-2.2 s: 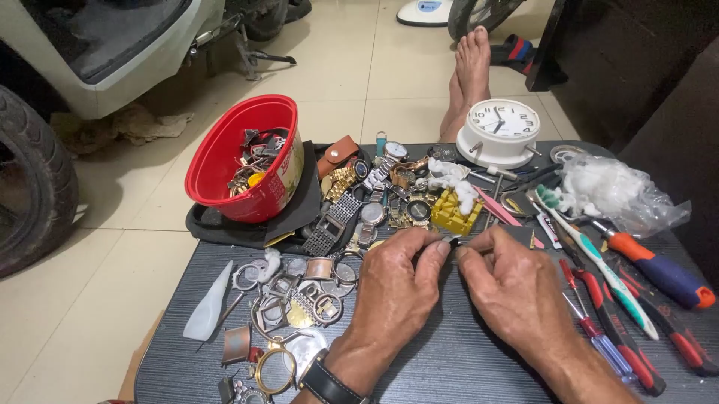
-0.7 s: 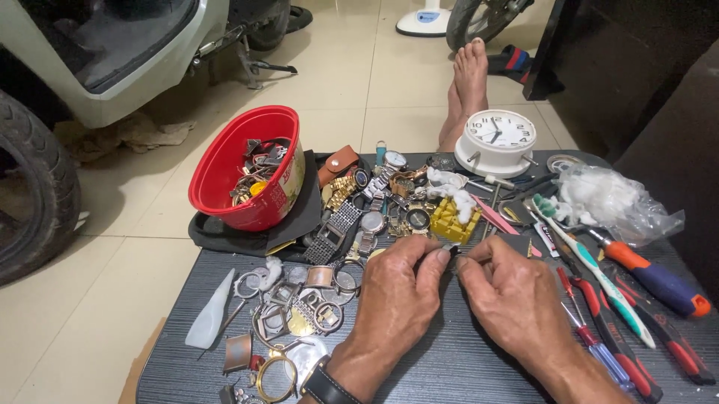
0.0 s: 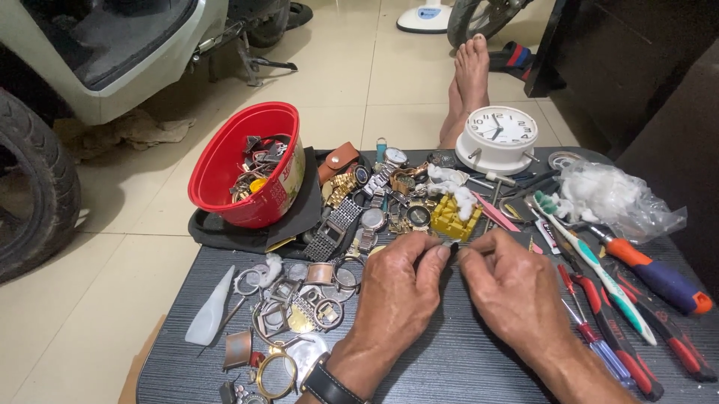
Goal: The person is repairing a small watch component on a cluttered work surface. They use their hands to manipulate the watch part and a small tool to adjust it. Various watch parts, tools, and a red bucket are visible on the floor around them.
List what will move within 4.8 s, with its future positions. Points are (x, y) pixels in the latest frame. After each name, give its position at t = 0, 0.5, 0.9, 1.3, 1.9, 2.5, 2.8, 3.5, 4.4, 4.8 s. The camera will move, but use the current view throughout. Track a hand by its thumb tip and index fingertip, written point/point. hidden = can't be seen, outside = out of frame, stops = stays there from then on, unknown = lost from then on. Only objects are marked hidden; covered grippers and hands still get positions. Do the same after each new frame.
thin metal tool: (464, 246) (464, 245) (475, 243) (484, 245) (480, 244) (481, 246) (478, 244) (479, 247) (468, 248) (481, 247)
left hand: (440, 254)/(443, 257) (440, 255)/(443, 260) (436, 253)/(443, 260) (443, 257)/(446, 247) (445, 263)/(447, 250) (433, 261)/(440, 232) (433, 263)/(440, 235) stops

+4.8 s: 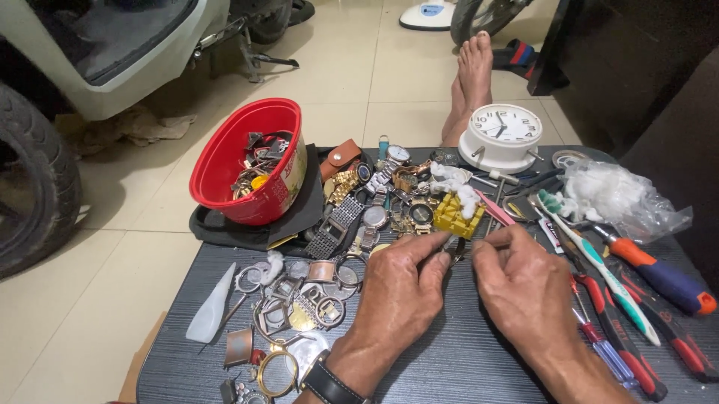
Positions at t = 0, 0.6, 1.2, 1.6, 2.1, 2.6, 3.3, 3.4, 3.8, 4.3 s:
left hand: (443, 264)/(448, 235) (440, 264)/(447, 236) (442, 264)/(448, 238) (440, 263)/(446, 237) (441, 264)/(447, 238) (443, 264)/(450, 237) (457, 267)/(464, 244) (451, 265)/(464, 248) (444, 255)/(454, 251) (448, 257)/(460, 252)

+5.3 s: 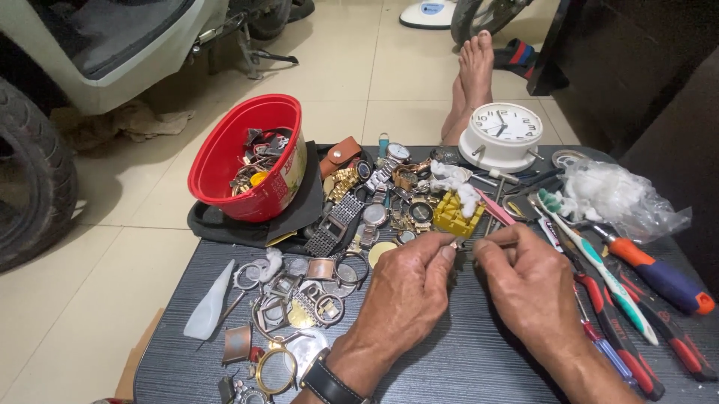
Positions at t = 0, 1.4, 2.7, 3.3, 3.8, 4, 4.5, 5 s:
thin metal tool: (490, 246) (473, 250) (461, 250) (464, 250) (471, 246) (472, 244) stops
right hand: (484, 249)/(484, 254) (471, 257)/(473, 266) (462, 264)/(461, 269) (467, 261)/(467, 268) (469, 254)/(473, 258) stops

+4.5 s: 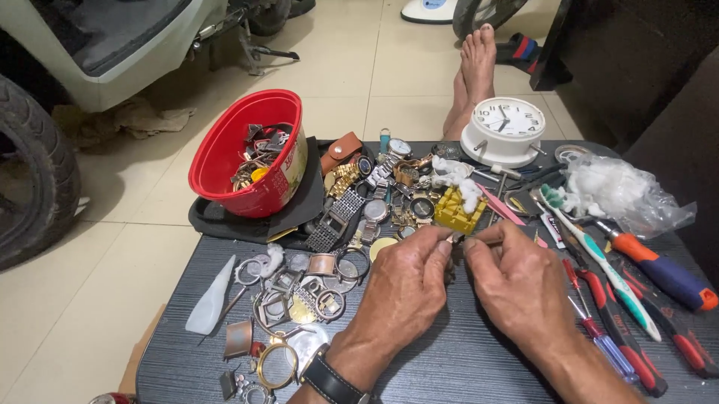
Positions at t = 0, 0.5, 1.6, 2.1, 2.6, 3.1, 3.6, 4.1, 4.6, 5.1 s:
silver watch case: (453, 240) (452, 239) (455, 237) (451, 238) (451, 240) (423, 210) (368, 199) stops
thin metal tool: (476, 240) (478, 240) (473, 238) (481, 239) (469, 243) (507, 239) (504, 243) (504, 242) (499, 246) (488, 240)
left hand: (444, 248)/(456, 243) (444, 250)/(454, 245) (446, 248)/(458, 244) (445, 246)/(456, 245) (442, 248)/(455, 241) (412, 222)/(418, 226) (367, 201)/(361, 202) (370, 211)/(364, 206) (409, 275)/(409, 278) (421, 249)/(417, 251)
right hand: (474, 247)/(476, 254) (475, 247)/(475, 254) (477, 251)/(475, 252) (478, 245)/(481, 251) (468, 253)/(472, 258) (489, 242)/(490, 249) (482, 247)/(483, 252) (482, 246)/(481, 249) (486, 251)/(478, 243) (497, 259)/(489, 248)

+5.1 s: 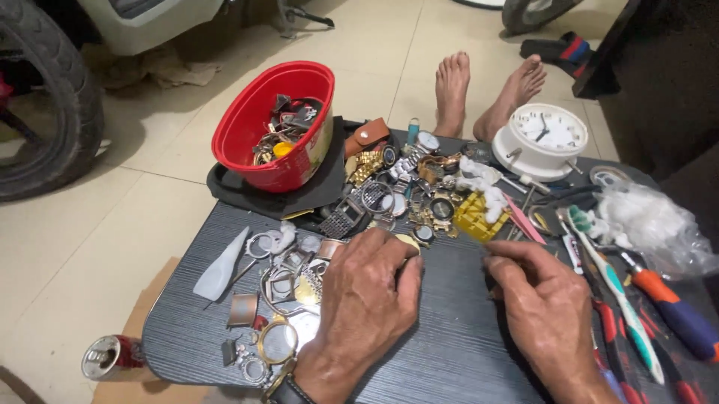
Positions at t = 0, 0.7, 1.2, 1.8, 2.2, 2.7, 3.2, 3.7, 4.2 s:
thin metal tool: (485, 247) hidden hidden hidden hidden (611, 230) (572, 263) (562, 262) (491, 278)
white and green toothbrush: (613, 290) (613, 290) (613, 290) (567, 246) (567, 248) (578, 255) (593, 270) stops
left hand: (416, 261)/(412, 264) (451, 310)/(450, 310) (435, 301)/(437, 304) (431, 297)/(431, 298) (434, 296)/(435, 298) (442, 292)/(440, 296) (463, 299)/(469, 279) (361, 276)/(353, 255) (362, 285)/(350, 269)
right hand: (495, 267)/(487, 254) (496, 250)/(482, 261) (514, 248)/(514, 232) (539, 266)/(588, 238) (598, 253)/(650, 227) (566, 293)/(604, 231) (545, 281)/(578, 238) (532, 268)/(563, 231) (468, 290)/(482, 257)

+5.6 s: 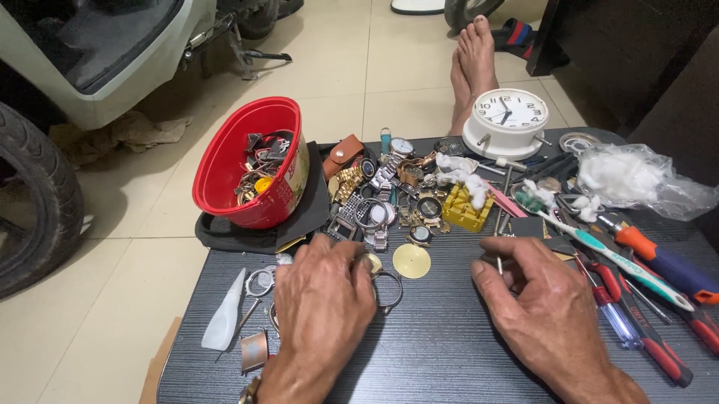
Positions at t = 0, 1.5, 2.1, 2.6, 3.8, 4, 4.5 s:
thin metal tool: (500, 265) (393, 260) (394, 260) hidden (467, 264) (468, 265) (464, 271)
round gold watch movement with dial: (372, 264) (353, 256) (354, 255) (374, 229) (446, 252) stops
thin dark bezel ring: (385, 290) (372, 268) stops
left hand: (364, 265)/(360, 257) (353, 262)/(351, 242) (350, 270)/(351, 245) (375, 239)/(374, 216) (446, 254)/(453, 233) stops
right hand: (480, 275)/(487, 249) (386, 286)/(383, 257) (387, 285)/(384, 257) (403, 265)/(394, 246) (472, 276)/(470, 277) (476, 272)/(474, 275) (472, 280)/(470, 281)

